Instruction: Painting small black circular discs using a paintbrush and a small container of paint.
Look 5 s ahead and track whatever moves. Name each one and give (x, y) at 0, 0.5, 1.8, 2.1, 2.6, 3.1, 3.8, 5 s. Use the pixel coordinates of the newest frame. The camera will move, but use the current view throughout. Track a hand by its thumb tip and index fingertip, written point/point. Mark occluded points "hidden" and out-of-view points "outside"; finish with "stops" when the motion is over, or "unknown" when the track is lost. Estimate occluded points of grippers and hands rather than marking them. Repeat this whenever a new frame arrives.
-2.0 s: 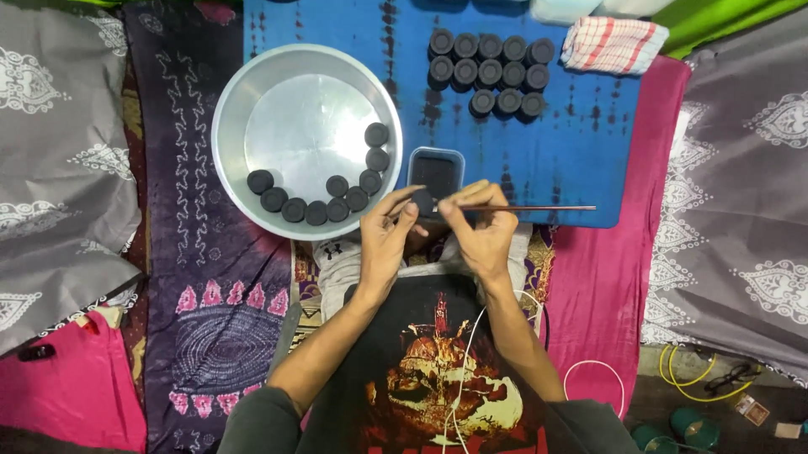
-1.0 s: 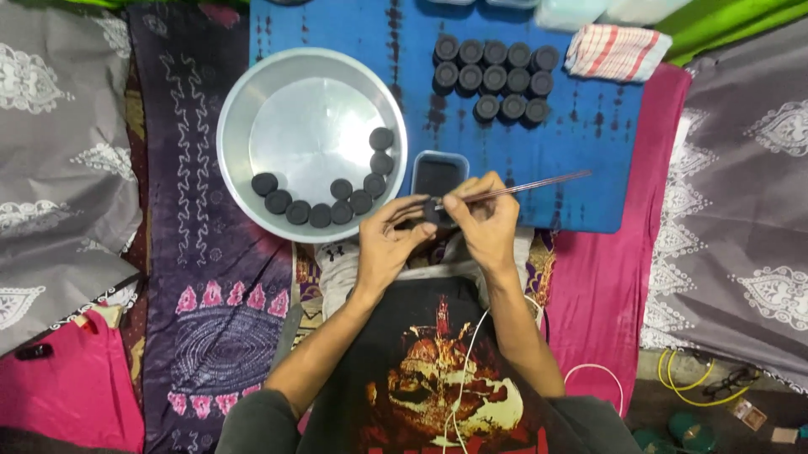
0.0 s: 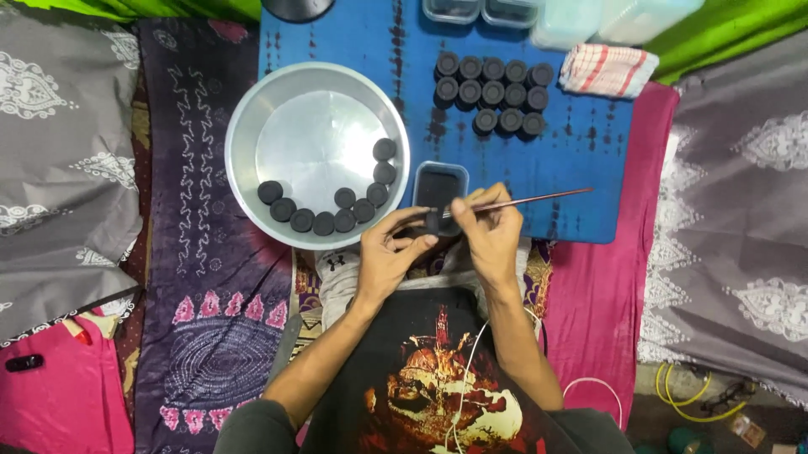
left hand: (436, 237)/(426, 207) (437, 233)/(425, 208) (425, 217)/(422, 198) (422, 214)/(421, 199) (424, 213)/(425, 199) (424, 209)/(426, 198) (430, 215)/(430, 202) (432, 219)/(432, 198)
right hand: (454, 199)/(470, 209) (449, 207)/(466, 214) (439, 212)/(457, 218) (448, 207)/(464, 215) (448, 208)/(465, 217) (448, 197)/(464, 204) stops

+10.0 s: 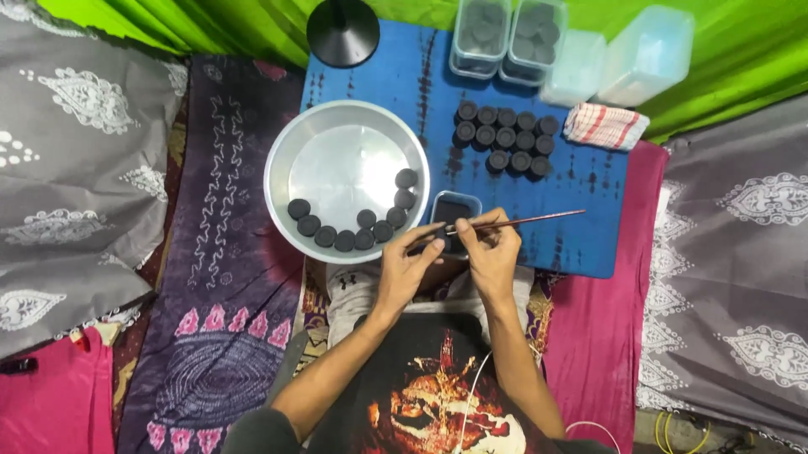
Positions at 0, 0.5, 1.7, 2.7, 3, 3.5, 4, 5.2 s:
thin red-handled paintbrush: (515, 222) (520, 221) (544, 224) stops
small black disc: (444, 235) (447, 233) (474, 225) (469, 238) (407, 230) (347, 222) (354, 229) (355, 232)
left hand: (443, 240)/(443, 225) (440, 238)/(445, 220) (467, 234)/(459, 218) (466, 251)/(468, 227) (405, 244)/(398, 231) (351, 227)/(347, 219) (362, 233)/(358, 230) (363, 234)/(359, 232)
right hand: (458, 220)/(470, 228) (461, 217)/(473, 225) (493, 231)/(511, 214) (473, 251)/(475, 235) (420, 238)/(419, 224) (366, 226)/(365, 218) (381, 232)/(382, 224) (381, 230)/(385, 225)

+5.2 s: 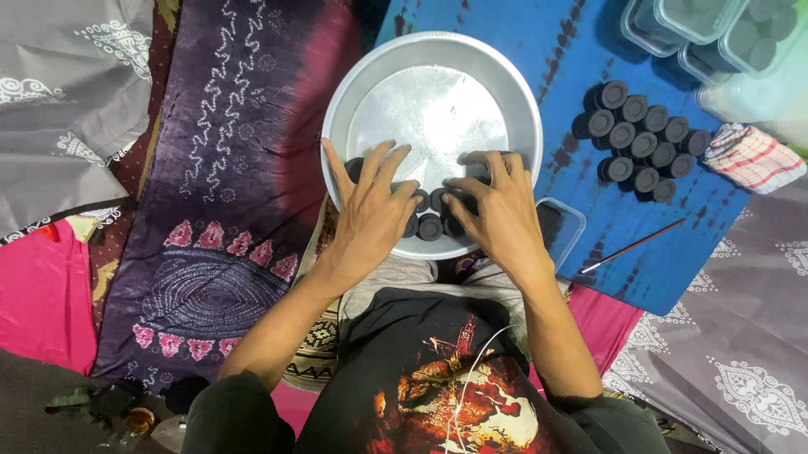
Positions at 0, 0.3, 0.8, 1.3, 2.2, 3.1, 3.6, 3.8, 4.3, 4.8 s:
thin red-handled paintbrush: (633, 245) (633, 245) (633, 245) (633, 245) (633, 245) (625, 210) (628, 267) (611, 264) (598, 256) (602, 256)
small black disc: (619, 169) (619, 169) (619, 169) (619, 169) (590, 211) (580, 246) (542, 243) (532, 241) (538, 239) (545, 235)
left hand: (419, 193)/(413, 187) (418, 189)/(426, 176) (514, 230)/(508, 225) (567, 185)/(570, 153) (583, 234)/(584, 196) (572, 258)/(580, 230) (535, 251)/(541, 223) (524, 251)/(530, 221) (528, 246)/(537, 219) (533, 240)/(545, 217)
right hand: (445, 196)/(450, 188) (452, 196)/(455, 180) (534, 212)/(536, 202) (599, 160)/(604, 157) (598, 222)/(590, 218) (582, 240)/(623, 217) (565, 243)/(577, 245) (535, 244)/(555, 246) (529, 231)/(548, 236) (531, 231)/(554, 235)

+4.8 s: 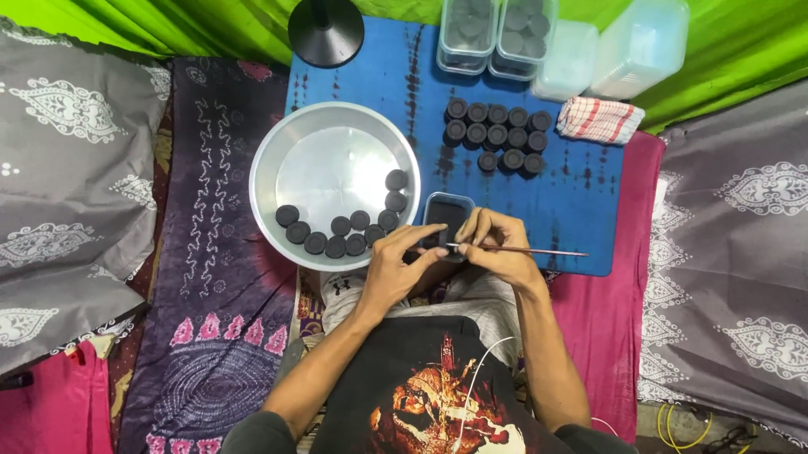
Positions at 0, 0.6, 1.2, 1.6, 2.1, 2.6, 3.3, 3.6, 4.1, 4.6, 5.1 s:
thin red-handled paintbrush: (516, 250) (514, 250) (512, 249) (514, 249) (513, 226) (510, 229) (515, 233) (517, 239) stops
right hand: (459, 249)/(479, 247) (457, 250)/(478, 249) (457, 243)/(477, 244) (455, 244)/(474, 244) (456, 237)/(466, 232) (459, 235)/(471, 235) (460, 236)/(475, 238) (460, 240)/(476, 243) (460, 238)/(477, 241) (461, 230)/(477, 238) (460, 231)/(475, 237)

